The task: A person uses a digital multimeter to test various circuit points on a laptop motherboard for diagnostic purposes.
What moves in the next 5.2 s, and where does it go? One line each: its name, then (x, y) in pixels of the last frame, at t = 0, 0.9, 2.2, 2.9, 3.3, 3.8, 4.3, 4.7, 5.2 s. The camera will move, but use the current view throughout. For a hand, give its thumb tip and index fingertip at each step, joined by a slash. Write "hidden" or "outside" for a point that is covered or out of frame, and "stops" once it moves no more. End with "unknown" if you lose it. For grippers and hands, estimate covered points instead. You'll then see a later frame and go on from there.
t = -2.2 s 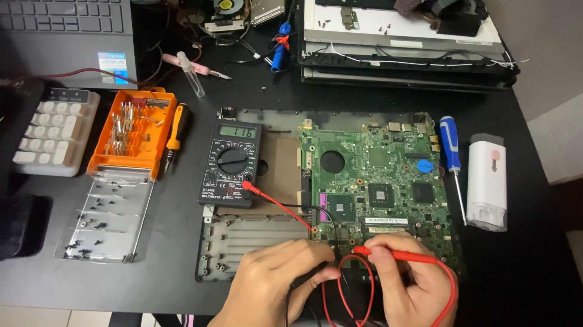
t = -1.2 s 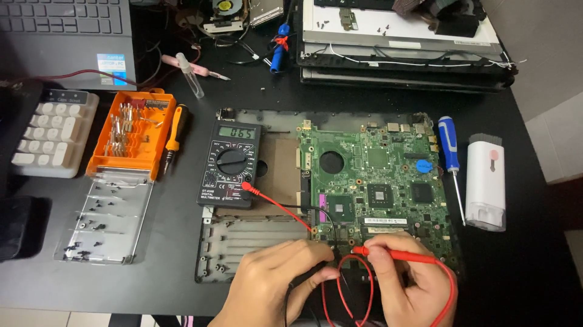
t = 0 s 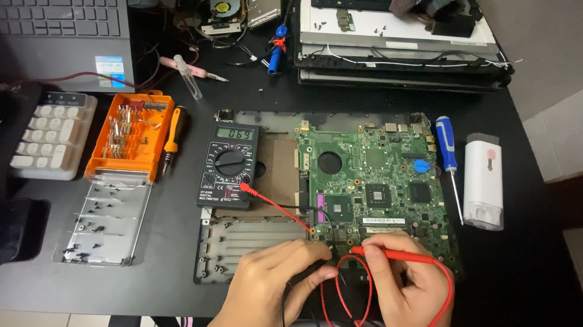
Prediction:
red multimeter probe: (392, 254) (392, 254) (429, 265) (425, 263) (425, 262) (425, 263) (442, 233) (428, 230) (425, 230)
black multimeter probe: (308, 272) (309, 270) (348, 268) (344, 270) (345, 270) (345, 270) (344, 227) stops
left hand: (333, 268)/(327, 260) (334, 268)/(329, 258) (369, 256)/(368, 248) (368, 257)/(368, 249) (368, 256)/(369, 249) (370, 257)/(369, 249) (360, 224)/(358, 218) (360, 219)/(360, 218) (361, 217)/(361, 218)
right hand: (372, 246)/(364, 245) (373, 246)/(365, 245) (408, 249)/(407, 247) (404, 251)/(404, 246) (404, 249)/(404, 245) (403, 249)/(402, 246) (417, 224)/(419, 218) (407, 221)/(402, 220) (405, 220)/(401, 220)

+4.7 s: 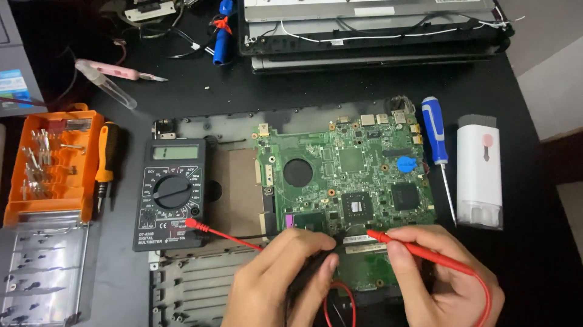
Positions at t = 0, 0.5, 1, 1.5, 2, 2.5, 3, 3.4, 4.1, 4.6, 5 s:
black multimeter probe: (312, 264) (313, 263) (316, 273) (317, 278) (317, 279) (319, 279) (318, 279) (319, 279) stops
left hand: (331, 258)/(333, 251) (332, 255)/(334, 251) (334, 261)/(337, 258) (335, 269)/(337, 267) (333, 267)/(336, 263) (337, 270)/(339, 266) (333, 268)/(339, 265) (335, 268)/(338, 267) (339, 269)/(342, 266) stops

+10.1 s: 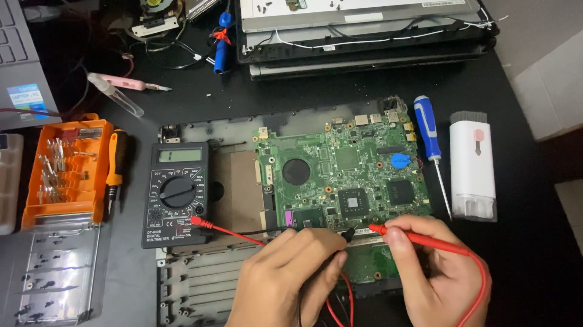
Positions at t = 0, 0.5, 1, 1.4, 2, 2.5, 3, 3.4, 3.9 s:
left hand: (340, 253)/(346, 253) (339, 254)/(346, 252) (340, 253)/(346, 253) (340, 253)/(344, 253) (348, 245)/(345, 240) (345, 247)/(346, 247) stops

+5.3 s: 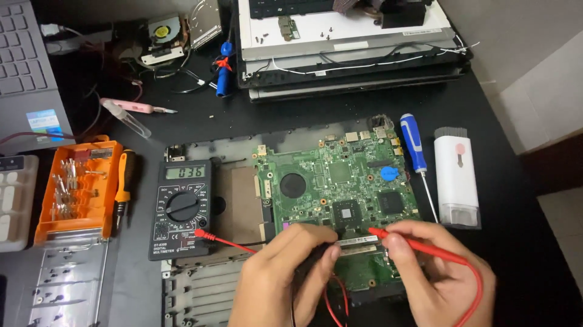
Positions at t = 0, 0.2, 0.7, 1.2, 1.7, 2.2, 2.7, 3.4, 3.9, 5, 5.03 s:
red multimeter probe: (416, 245) (433, 236) (414, 235) (413, 235) (413, 235) (413, 235) stops
black multimeter probe: (312, 259) (322, 250) (333, 245) (332, 251) stops
left hand: (335, 249)/(337, 245) (346, 241)/(348, 233) (351, 233)/(357, 225) (350, 235)/(357, 223) (351, 237)/(358, 224) (350, 236)/(356, 221) (352, 237)/(357, 222) (351, 236)/(358, 227) stops
right hand: (390, 237)/(385, 234) (407, 228)/(405, 221) (392, 226)/(386, 220) (390, 227)/(387, 221) (390, 227)/(386, 221) (391, 227)/(389, 220) (392, 227)/(389, 221) (397, 229)/(391, 223) stops

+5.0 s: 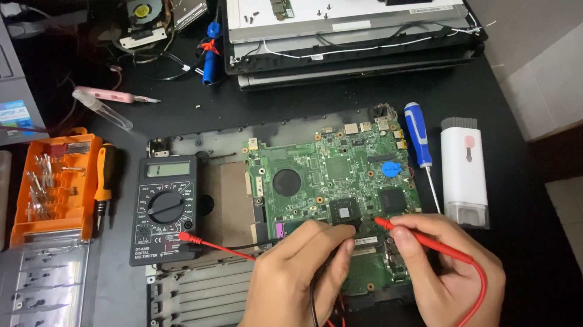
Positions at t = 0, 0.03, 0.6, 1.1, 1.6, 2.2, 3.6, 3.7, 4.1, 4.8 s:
red multimeter probe: (421, 238) (421, 238) (421, 239) (421, 237) (421, 236) (434, 236) stops
black multimeter probe: (330, 258) (330, 258) (334, 255) (334, 255) (334, 255) (343, 256) (338, 258) stops
left hand: (348, 245)/(356, 234) (348, 245)/(356, 234) (354, 246)/(356, 231) (354, 247)/(357, 228) (353, 245)/(358, 230) (360, 248)/(368, 229) (358, 249)/(364, 240) stops
right hand: (399, 229)/(393, 223) (399, 230)/(393, 224) (397, 230)/(392, 223) (399, 228)/(393, 222) (400, 228)/(392, 224) (413, 221)/(408, 218) (412, 228)/(405, 231) stops

